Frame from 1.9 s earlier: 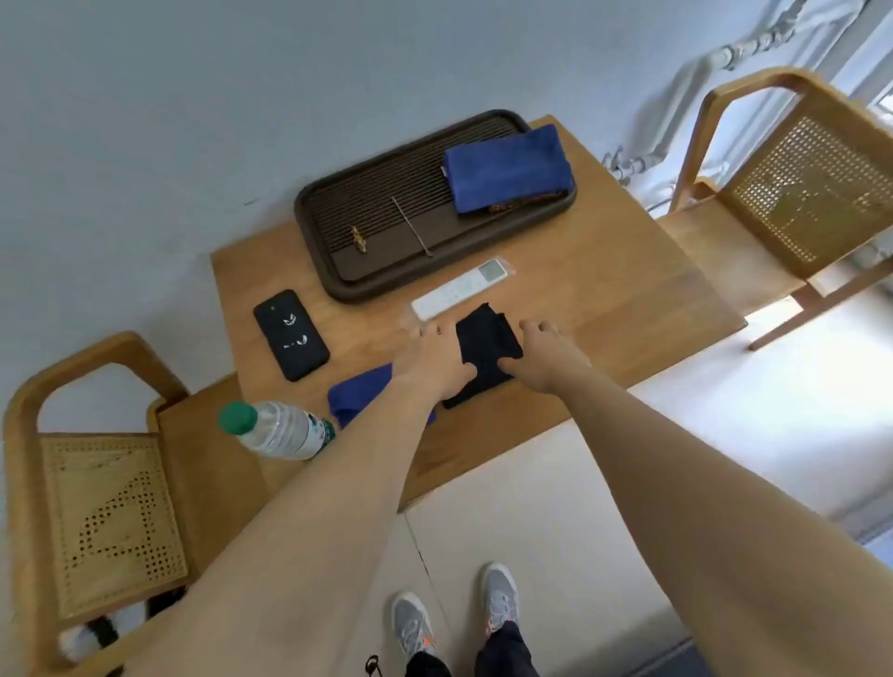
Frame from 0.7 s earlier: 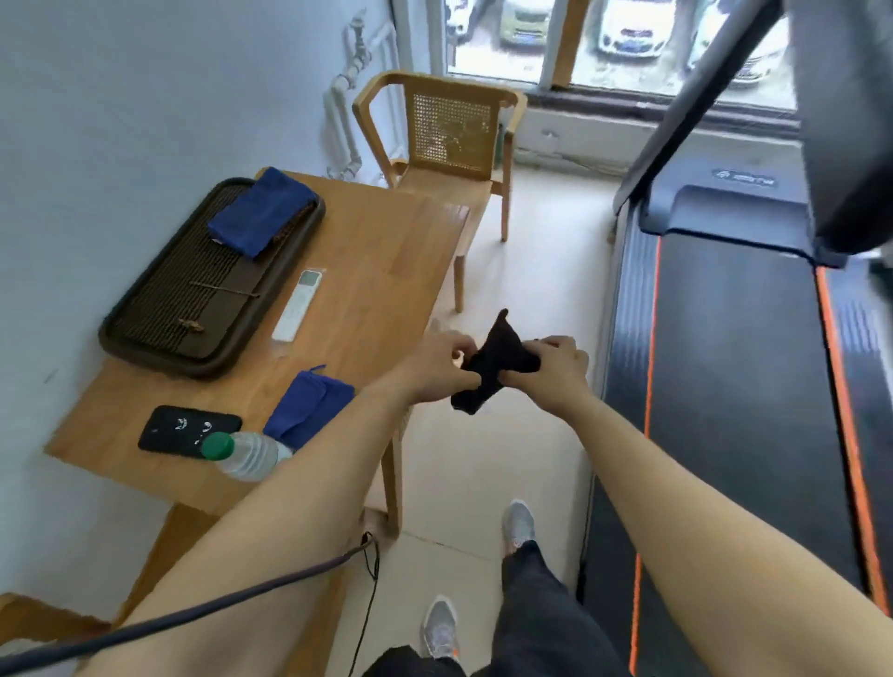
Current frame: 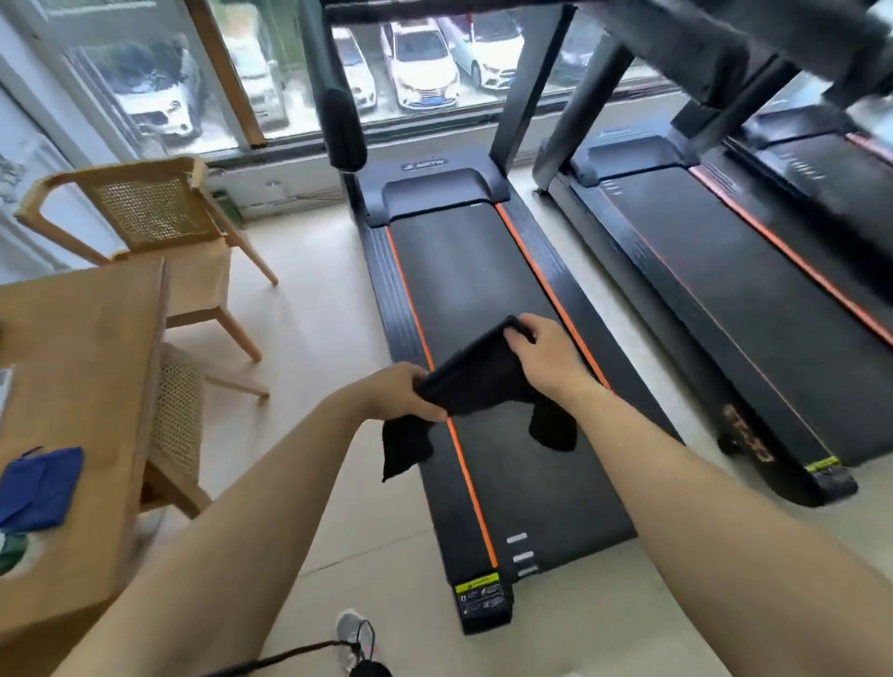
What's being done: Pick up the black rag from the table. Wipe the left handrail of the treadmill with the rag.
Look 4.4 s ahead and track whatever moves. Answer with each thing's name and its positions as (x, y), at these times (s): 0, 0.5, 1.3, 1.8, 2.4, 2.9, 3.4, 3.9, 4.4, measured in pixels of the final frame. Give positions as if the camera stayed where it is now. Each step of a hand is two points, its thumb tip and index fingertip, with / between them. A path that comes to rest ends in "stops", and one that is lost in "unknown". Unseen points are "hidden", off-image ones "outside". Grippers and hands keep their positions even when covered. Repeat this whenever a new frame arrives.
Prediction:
black rag: (481, 380) (558, 280) (363, 59) (337, 92) (333, 86) (319, 84) (329, 107) (337, 114) (333, 89)
left hand: (443, 415)/(435, 408) (484, 241)/(474, 246) (287, 10)/(297, 19) (322, 67)/(323, 99) (321, 47)/(321, 70) (316, 79)/(335, 100) (326, 144)/(337, 145) (323, 124)/(333, 129) (307, 37)/(317, 75)
right hand: (508, 327)/(510, 342) (633, 210)/(611, 210) (424, 47)/(401, 32) (341, 71)/(353, 92) (332, 55)/(346, 73) (323, 59)/(344, 55) (326, 123)/(312, 117) (323, 88)/(307, 92) (333, 53)/(337, 81)

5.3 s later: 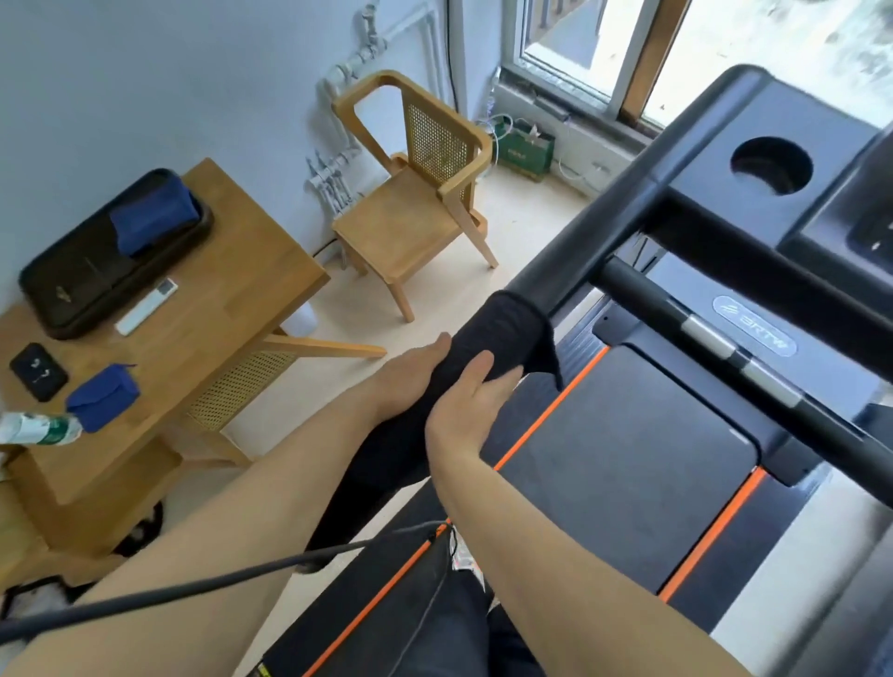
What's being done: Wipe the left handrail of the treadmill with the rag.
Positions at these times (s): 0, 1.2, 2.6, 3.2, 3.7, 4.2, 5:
black rag: (446, 380) (729, 85) (794, 105) (776, 117) (728, 150) (706, 188) (744, 159)
left hand: (448, 330)/(461, 357) (729, 61)/(729, 92) (774, 107)/(776, 100) (776, 114)/(778, 102) (717, 157)/(744, 118) (742, 167)/(682, 118) (770, 174)/(754, 78)
right hand: (492, 356)/(524, 364) (745, 66)/(755, 92) (783, 128)/(836, 125) (788, 118)/(850, 100) (722, 163)/(750, 154) (743, 180)/(767, 203) (740, 212)/(754, 199)

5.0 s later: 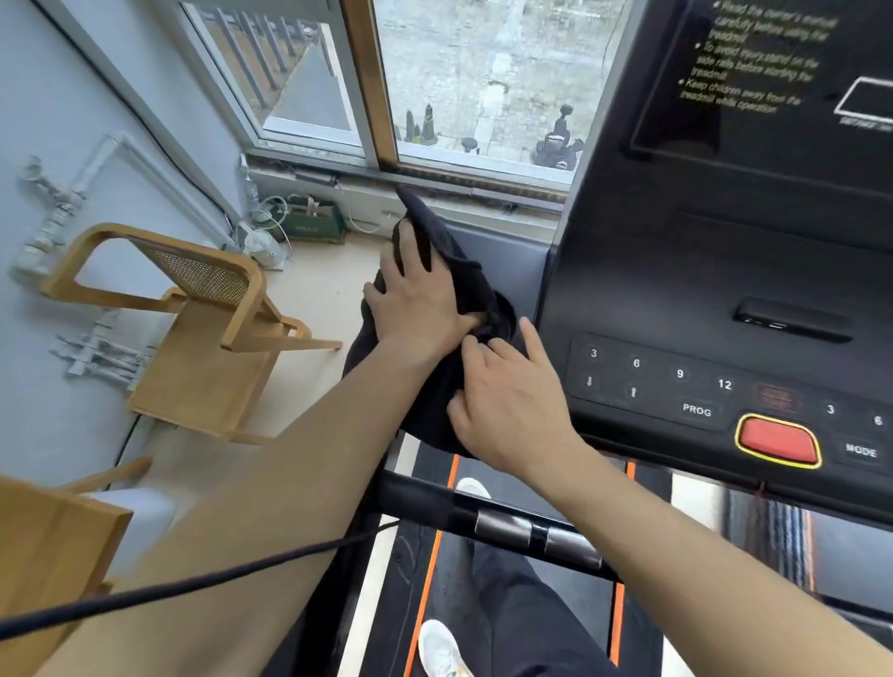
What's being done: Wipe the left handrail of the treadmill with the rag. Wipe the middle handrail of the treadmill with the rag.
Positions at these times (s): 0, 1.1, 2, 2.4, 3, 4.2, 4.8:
black rag: (453, 321) (490, 259) (452, 378) (429, 492) (464, 528) (474, 530) (463, 517)
left hand: (485, 315)/(427, 232) (500, 232)/(479, 231) (447, 402)/(438, 332) (420, 508)/(418, 502) (466, 585)/(383, 455) (457, 510)/(449, 488) (449, 518)/(443, 501)
right hand: (470, 395)/(479, 359) (468, 303)/(533, 251) (444, 466)/(492, 397) (483, 518)/(492, 510) (539, 511)/(555, 527) (482, 527)/(492, 509) (472, 528)/(480, 510)

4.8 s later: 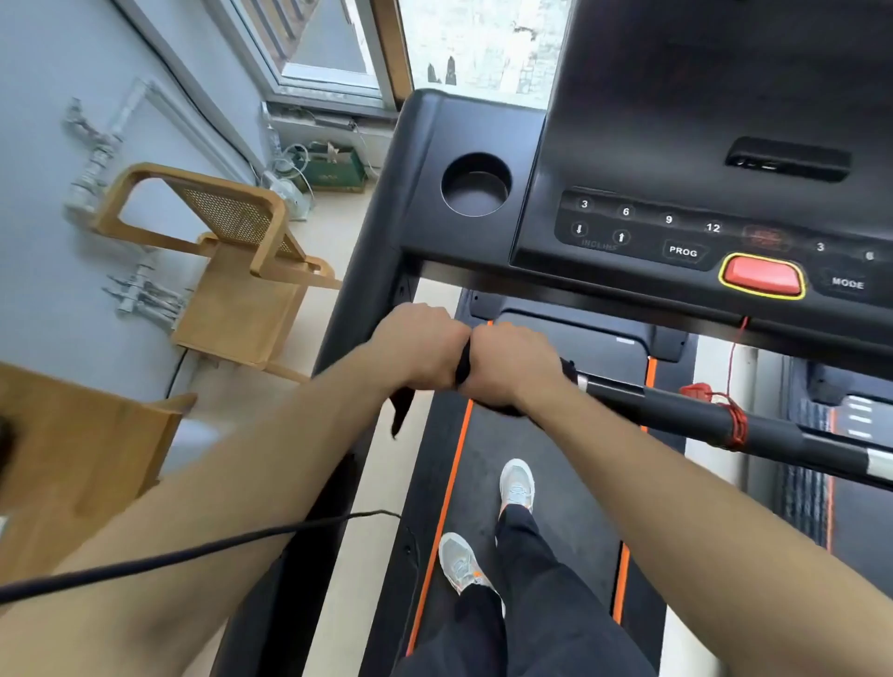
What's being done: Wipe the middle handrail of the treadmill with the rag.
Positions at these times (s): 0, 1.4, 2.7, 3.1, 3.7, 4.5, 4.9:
black rag: (463, 370) (535, 377) (613, 429) (613, 424) (614, 398) (878, 556) (852, 464)
left hand: (450, 372)/(446, 357) (495, 372)/(503, 367) (603, 429)/(602, 408) (604, 415)/(601, 396) (592, 378)/(579, 347) (837, 526)/(832, 458) (790, 430)/(810, 385)
right hand: (471, 378)/(479, 364) (550, 399)/(560, 386) (624, 434)/(629, 421) (624, 427)/(633, 415) (648, 459)/(656, 402) outside outside/(870, 424)

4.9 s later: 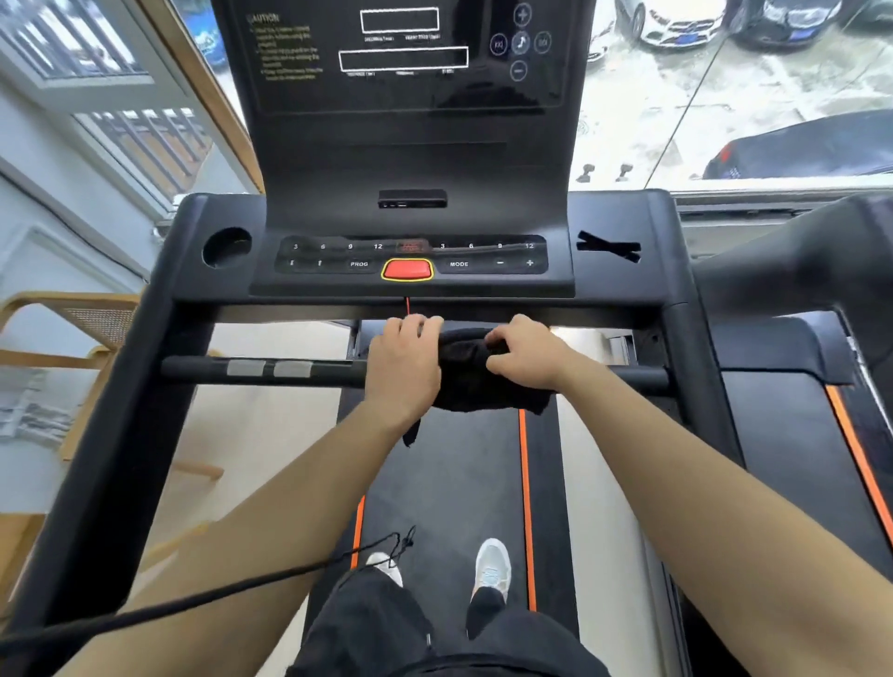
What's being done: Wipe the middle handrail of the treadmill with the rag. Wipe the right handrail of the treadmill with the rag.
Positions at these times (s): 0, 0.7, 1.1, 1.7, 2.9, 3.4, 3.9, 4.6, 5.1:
black rag: (472, 374) (467, 388) (468, 384) (473, 396) (570, 381) (585, 388) (583, 381) (596, 371) (635, 265)
left hand: (424, 360)/(435, 329) (451, 394)/(446, 381) (454, 389)/(453, 382) (460, 397)/(455, 386) (543, 380)/(548, 372) (559, 381)/(565, 377) (570, 395)/(568, 376) (595, 340)/(601, 342) (620, 201)/(620, 188)
right hand: (489, 362)/(484, 347) (472, 398)/(478, 388) (475, 392)/(479, 381) (475, 397)/(483, 385) (598, 394)/(591, 381) (605, 389)/(602, 383) (599, 388)/(602, 379) (608, 376)/(607, 352) (688, 235)/(693, 214)

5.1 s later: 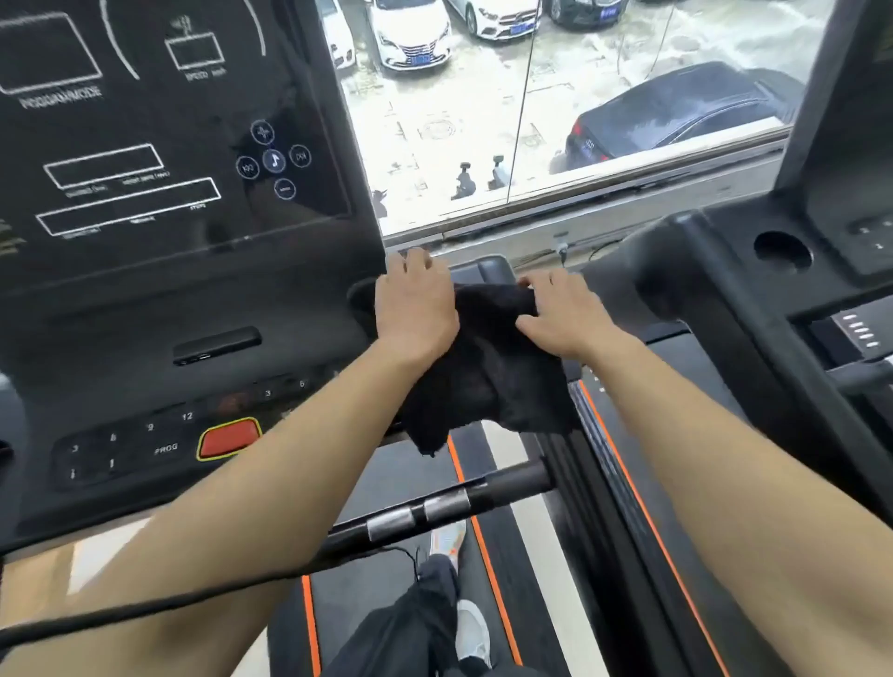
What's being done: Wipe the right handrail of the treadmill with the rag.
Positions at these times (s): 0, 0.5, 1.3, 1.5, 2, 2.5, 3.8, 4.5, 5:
black rag: (481, 360) (471, 291) (469, 282) (481, 343) (480, 312) (526, 409) (553, 413) (596, 503) (628, 599)
left hand: (444, 302)/(441, 283) (480, 264)/(471, 265) (467, 281)/(453, 274) (493, 361)/(469, 325) (517, 280)/(506, 252) (571, 424)/(555, 398) (547, 413)/(538, 431) (606, 533)/(565, 484) (632, 568)/(591, 540)
right hand: (524, 316)/(525, 288) (492, 259)/(503, 255) (485, 281)/(494, 260) (513, 349)/(530, 328) (524, 285)/(514, 300) (567, 406)/(557, 393) (564, 386)/(541, 409) (609, 504)/(588, 487) (620, 545)/(611, 545)

